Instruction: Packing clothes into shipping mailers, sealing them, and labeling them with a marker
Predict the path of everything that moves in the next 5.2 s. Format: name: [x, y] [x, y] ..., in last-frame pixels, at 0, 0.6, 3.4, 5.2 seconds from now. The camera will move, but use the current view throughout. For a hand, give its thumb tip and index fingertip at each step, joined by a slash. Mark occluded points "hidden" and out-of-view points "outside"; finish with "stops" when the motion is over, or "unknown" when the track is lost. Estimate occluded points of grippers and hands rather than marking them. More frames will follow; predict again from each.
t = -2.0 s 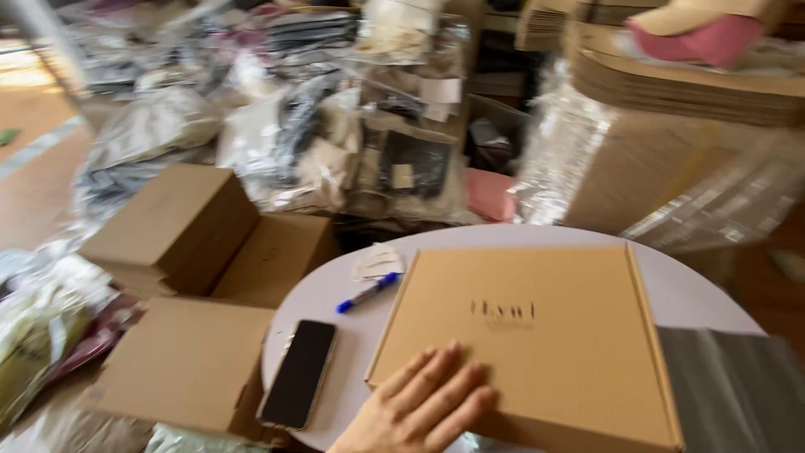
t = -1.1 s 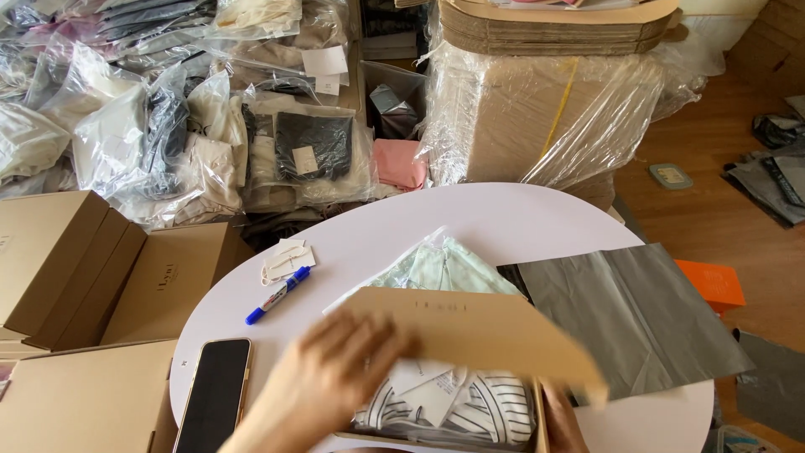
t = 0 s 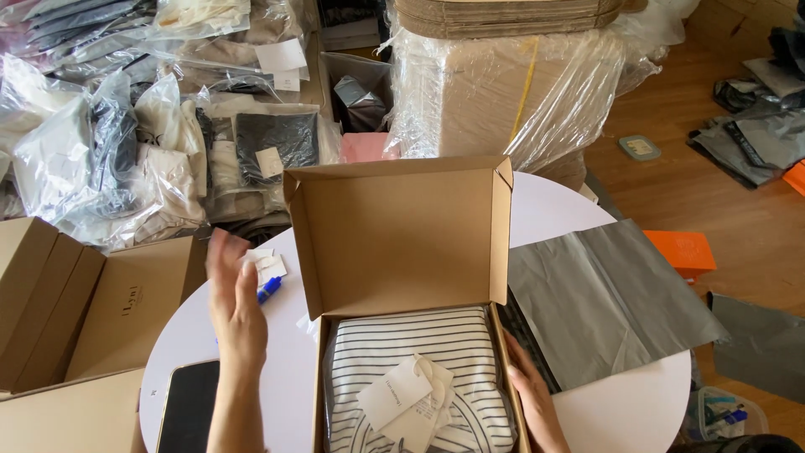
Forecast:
brown Lyn cardboard box: [413, 340] [416, 350] [421, 395] [408, 375]
left hand: [249, 265]/[229, 235] [261, 321]/[287, 292] outside [252, 399]/[280, 363]
right hand: [513, 366]/[507, 332] [527, 332]/[519, 302] [512, 452]/[522, 424] [554, 371]/[531, 326]

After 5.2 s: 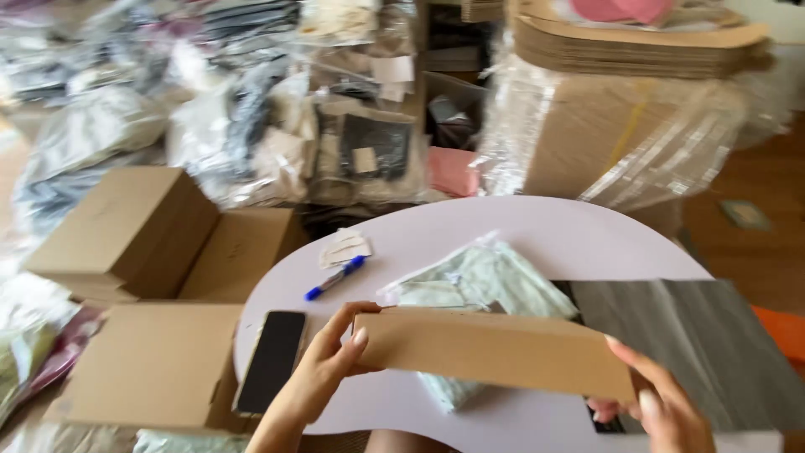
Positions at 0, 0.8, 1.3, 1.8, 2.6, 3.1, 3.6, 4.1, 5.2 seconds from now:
light green shirt in clear bag: [478, 292] [478, 292] [478, 292] [515, 316] [604, 349] [595, 346] [584, 348] [596, 354] hidden
grey poly mailer: [686, 350] [686, 350] [690, 348] [684, 334] [652, 287] [667, 302] [664, 313] [625, 282] [559, 355]
right hand: [637, 387]/[617, 341] [536, 401]/[523, 371] [592, 394]/[590, 376] [618, 351]/[615, 323] [604, 309]/[599, 300] [575, 281]/[575, 283] [570, 285]/[574, 294] [583, 327]/[577, 317] [634, 433]/[638, 439]

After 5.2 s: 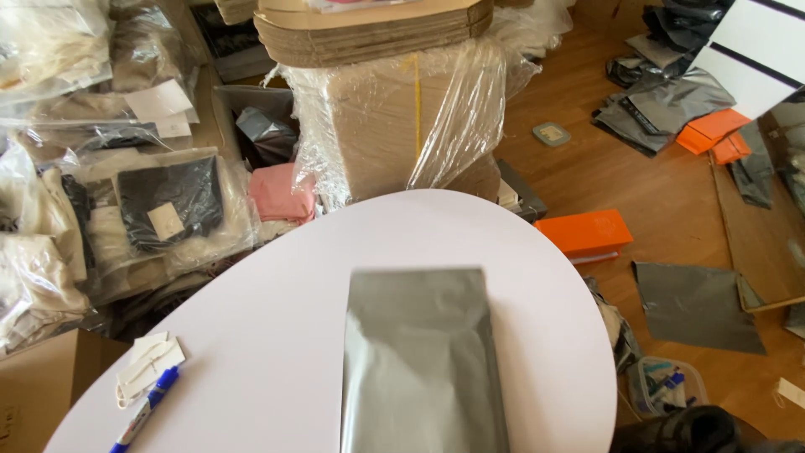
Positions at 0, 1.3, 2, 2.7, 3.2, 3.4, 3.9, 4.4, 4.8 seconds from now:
grey poly mailer: [421, 371] [405, 342] [403, 332] [393, 313] [397, 309] [397, 310] [387, 312] [392, 355] [381, 357]
blue marker: [145, 410] [145, 410] [145, 410] [145, 410] [145, 410] [145, 410] [145, 410] [145, 410] [250, 392]
left hand: [335, 407]/[334, 415] [448, 402]/[467, 364] [314, 405]/[339, 389] [333, 404]/[338, 394] [338, 378]/[338, 383] [330, 384]/[323, 363] [391, 407]/[368, 362] [244, 390]/[231, 363] [242, 425]/[236, 400]
right hand: [505, 414]/[509, 419] [501, 411]/[495, 402] outside [488, 372]/[491, 368] [482, 355]/[489, 366] [480, 359]/[491, 334] [424, 391]/[423, 355] [418, 444]/[407, 422] [386, 434]/[379, 419]

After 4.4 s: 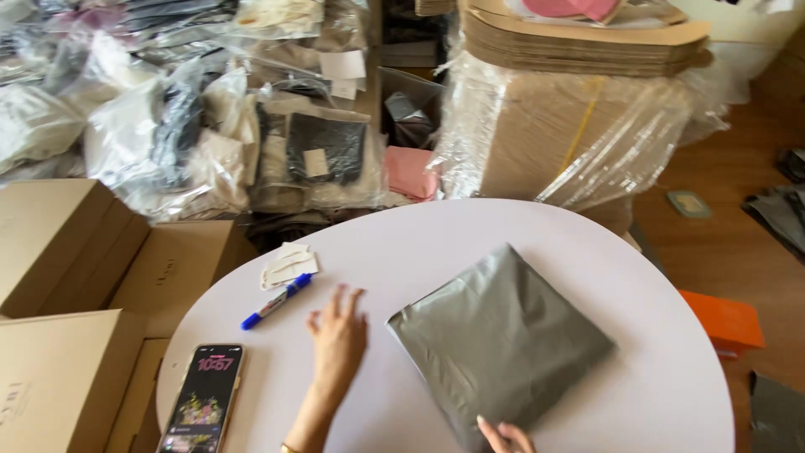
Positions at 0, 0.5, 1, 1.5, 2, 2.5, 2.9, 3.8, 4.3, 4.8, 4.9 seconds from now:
blue marker: [277, 301] [380, 321] [637, 403] [521, 349] [510, 346] [519, 347] [531, 345] [524, 341] stops
left hand: [363, 321]/[361, 293] [370, 345]/[371, 322] unknown
right hand: [493, 442]/[489, 416] [464, 418]/[460, 402] [625, 395]/[599, 382] [491, 332]/[494, 340] [486, 330]/[489, 341] [498, 330]/[500, 348] [506, 326]/[506, 343] [504, 323]/[506, 340] [508, 324]/[514, 344] [503, 321]/[505, 334] [504, 319]/[505, 332]

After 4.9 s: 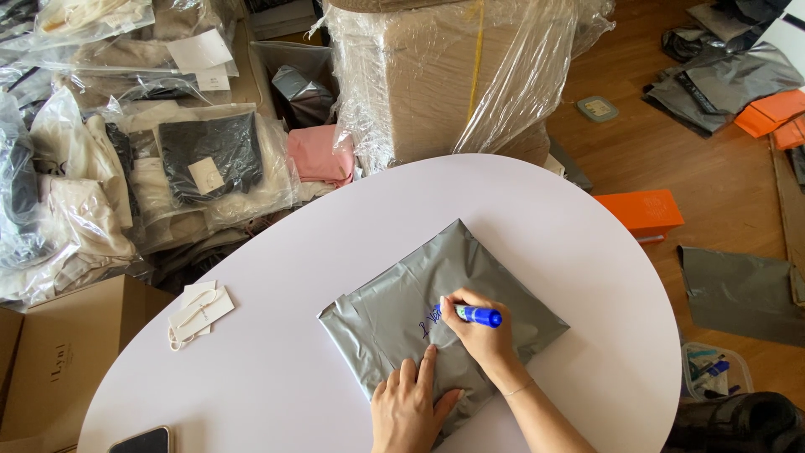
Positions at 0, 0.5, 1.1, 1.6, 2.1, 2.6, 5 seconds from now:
blue marker: [470, 313] [480, 308] [486, 308] [481, 303] [485, 303] [515, 335] outside
left hand: [459, 389]/[429, 347] [460, 389]/[428, 347] [459, 390]/[429, 347] [460, 389]/[429, 347] [461, 389]/[429, 347] [440, 395]/[416, 321] unknown
right hand: [443, 299]/[448, 311] [457, 295]/[464, 313] [463, 292]/[469, 312] [465, 289]/[467, 306] [467, 286]/[467, 301] [498, 316]/[488, 341] outside

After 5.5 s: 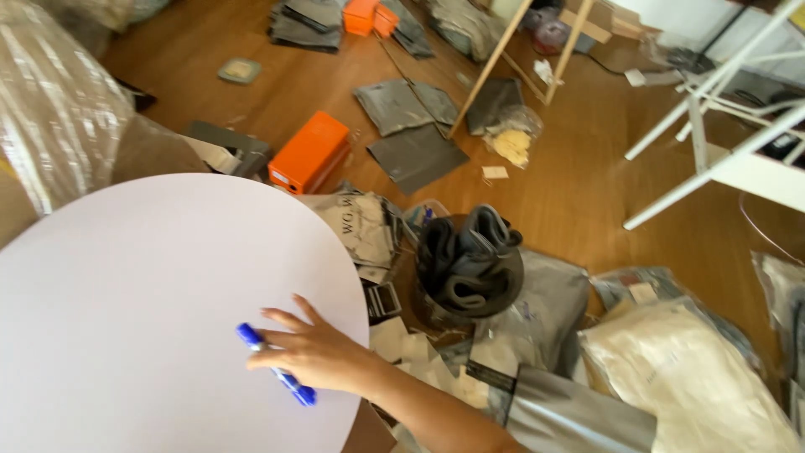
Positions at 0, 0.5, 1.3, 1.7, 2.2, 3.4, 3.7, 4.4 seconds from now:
blue marker: [277, 365] [269, 354] [306, 321] [312, 313] [309, 313] [304, 321] [301, 323] [298, 330]
white backing paper strip: [415, 359] [415, 359] [415, 359] [415, 359] [393, 326] [386, 256] stops
empty grey poly mailer: [581, 415] [581, 415] [581, 415] [581, 415] [581, 415] [591, 426] [629, 439] hidden
right hand: [282, 359]/[255, 366] [474, 309]/[461, 290] outside [417, 401]/[456, 381] [389, 300]/[388, 304] [492, 413]/[510, 386] [518, 340]/[520, 323] [497, 201]/[506, 219]

